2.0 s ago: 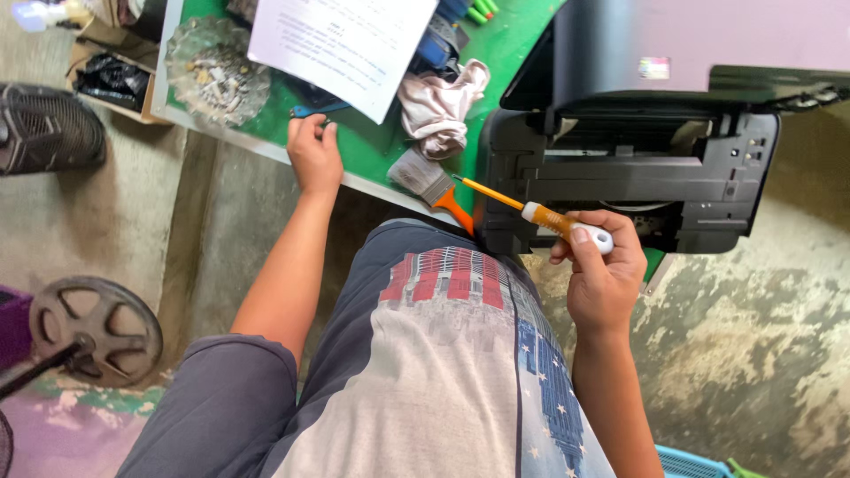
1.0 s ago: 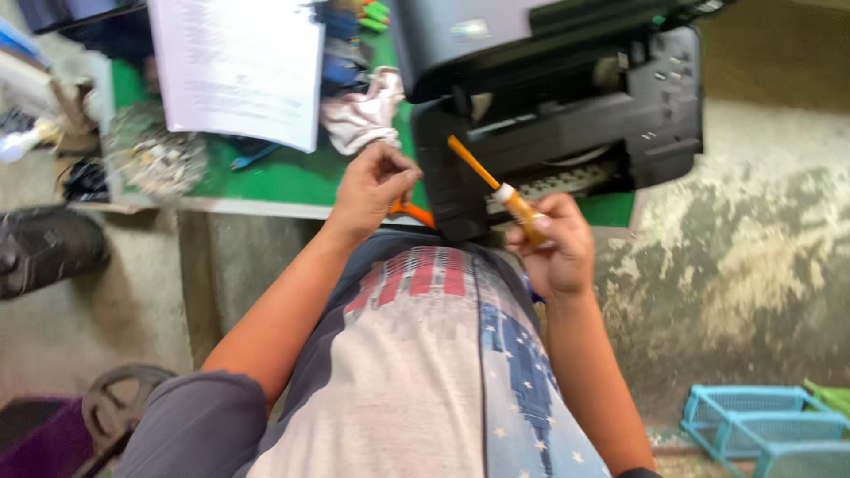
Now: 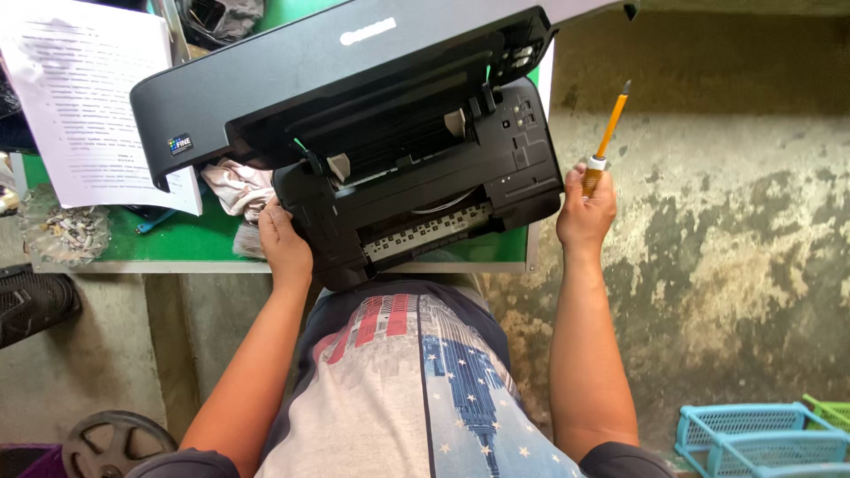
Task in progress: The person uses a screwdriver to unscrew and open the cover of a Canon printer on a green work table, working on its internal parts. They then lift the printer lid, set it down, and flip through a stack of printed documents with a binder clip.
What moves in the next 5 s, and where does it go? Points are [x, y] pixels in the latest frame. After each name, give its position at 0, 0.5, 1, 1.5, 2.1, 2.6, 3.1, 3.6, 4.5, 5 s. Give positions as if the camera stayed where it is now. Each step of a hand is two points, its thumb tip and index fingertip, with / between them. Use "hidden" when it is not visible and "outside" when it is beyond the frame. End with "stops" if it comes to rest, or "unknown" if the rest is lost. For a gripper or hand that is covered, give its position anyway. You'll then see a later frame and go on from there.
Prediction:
orange and white screwdriver: [600, 154] [595, 158] [575, 214] [566, 245] [545, 283] [540, 347] [495, 350] [495, 341] [494, 359] [494, 357]
black Canon printer: [405, 153] [401, 148] [398, 191] [404, 214] [393, 255] [411, 282] stops
left hand: [276, 208]/[289, 206] [252, 207]/[266, 212] [254, 196]/[257, 179] [265, 177]/[275, 167] [221, 132]/[234, 136] unknown
right hand: [574, 171]/[579, 170] [564, 178]/[573, 180] [540, 232]/[551, 242] [535, 251]/[545, 260] [515, 282]/[526, 294] [516, 341]/[521, 343] [488, 363]/[501, 357] [488, 352]/[502, 347] [490, 374]/[502, 369] [488, 373]/[501, 365]

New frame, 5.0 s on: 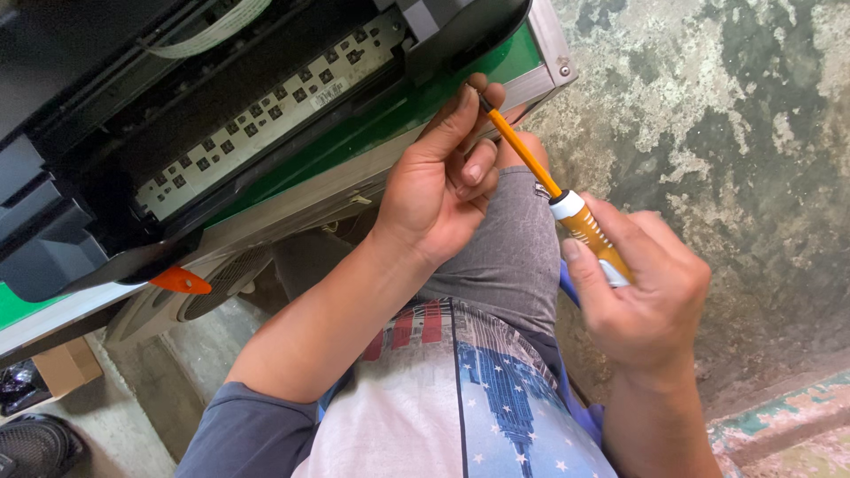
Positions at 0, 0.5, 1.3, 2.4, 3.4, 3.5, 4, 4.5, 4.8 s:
orange and white screwdriver: [560, 197] [543, 189] [541, 179] [555, 173] [550, 149] [543, 153] [544, 168] [538, 166] [537, 164]
left hand: [456, 97]/[481, 91] [461, 88]/[481, 78] [463, 82]/[490, 73] [429, 99]/[437, 113] [424, 90]/[440, 104] [425, 95]/[440, 107] [420, 116]/[435, 122] [413, 113]/[427, 127] [411, 114]/[426, 127]
right hand: [573, 244]/[589, 202] [552, 232]/[569, 184] [548, 223]/[568, 174] [567, 218]/[585, 176] [555, 196]/[592, 175] [548, 207]/[599, 174] [560, 210]/[586, 184] [553, 206]/[567, 175] [557, 205]/[577, 181]

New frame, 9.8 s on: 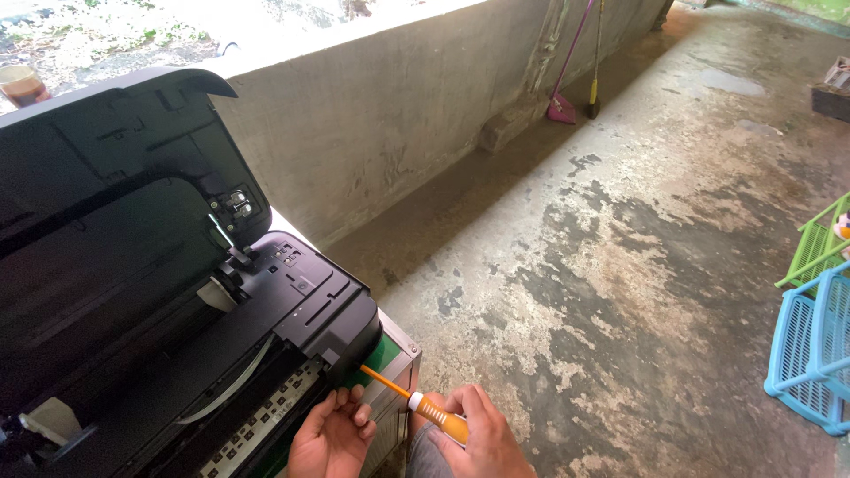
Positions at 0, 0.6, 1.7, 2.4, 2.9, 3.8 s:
orange and white screwdriver: [413, 400] [413, 393] [409, 358] outside outside outside
left hand: [329, 393]/[341, 398] [328, 393]/[342, 397] [337, 353]/[349, 355] outside outside outside
right hand: [429, 428]/[450, 407] [436, 418]/[443, 398] [428, 387]/[439, 365] outside outside outside

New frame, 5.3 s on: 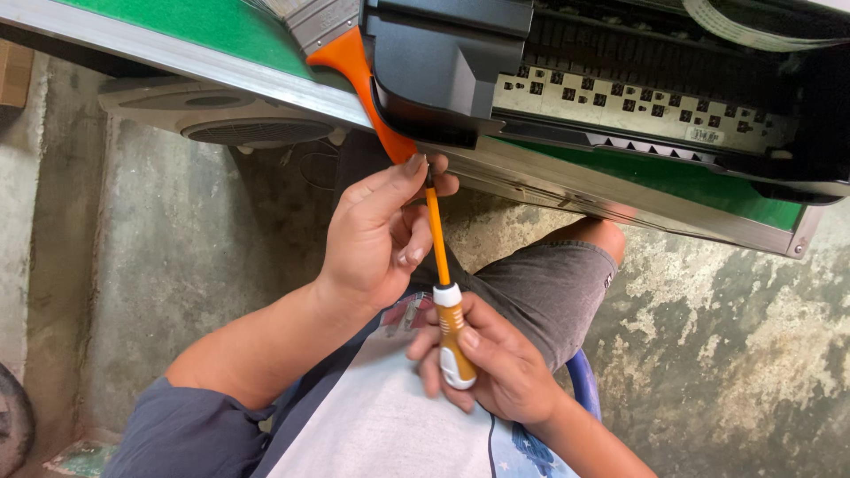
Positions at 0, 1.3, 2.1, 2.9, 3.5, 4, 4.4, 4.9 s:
orange and white screwdriver: [445, 284] [416, 264] [420, 259] [421, 264] [420, 263] [429, 258] [442, 258] [449, 265]
small metal screw: [429, 173] [430, 133] [431, 125] [431, 128] [426, 130] [442, 125] [444, 120] [456, 116]
left hand: [405, 163]/[437, 172] [415, 143]/[438, 160] [415, 136]/[436, 157] [415, 137]/[439, 156] [412, 141]/[432, 156] [428, 181]/[448, 187] [424, 135]/[448, 159] [439, 124]/[456, 144]
right hand: [468, 325]/[430, 314] [430, 306]/[393, 297] [436, 304]/[398, 295] [436, 308]/[398, 298] [433, 306]/[394, 295] [443, 300]/[406, 284] [443, 310]/[424, 286] [450, 317]/[426, 289]

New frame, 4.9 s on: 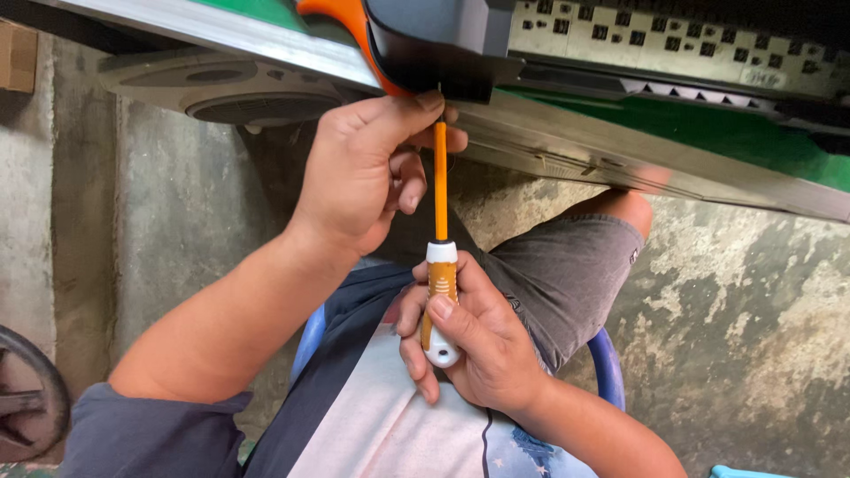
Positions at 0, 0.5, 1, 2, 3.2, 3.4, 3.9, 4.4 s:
orange and white screwdriver: [441, 244] [436, 241] [433, 229] [458, 196] [575, 183] [571, 181] [582, 195] [580, 227]
orange-handled paintbrush: [339, 11] [339, 11] [339, 11] [339, 11] [311, 13] outside outside outside
small metal screw: [440, 90] [440, 84] [440, 76] hidden [455, 107] [455, 107] [455, 107] [435, 132]
left hand: [421, 99]/[442, 119] [421, 91]/[443, 115] [419, 97]/[444, 113] [398, 90]/[434, 79] [424, 150]/[439, 125] [366, 153]/[377, 118] [443, 154]/[412, 99] [426, 136]/[424, 116]
right hand: [443, 297]/[420, 271] [436, 294]/[414, 269] [441, 279]/[401, 249] [463, 244]/[469, 219] [607, 233]/[624, 178] [608, 233]/[625, 178] [619, 243]/[644, 187] [606, 271]/[638, 217]

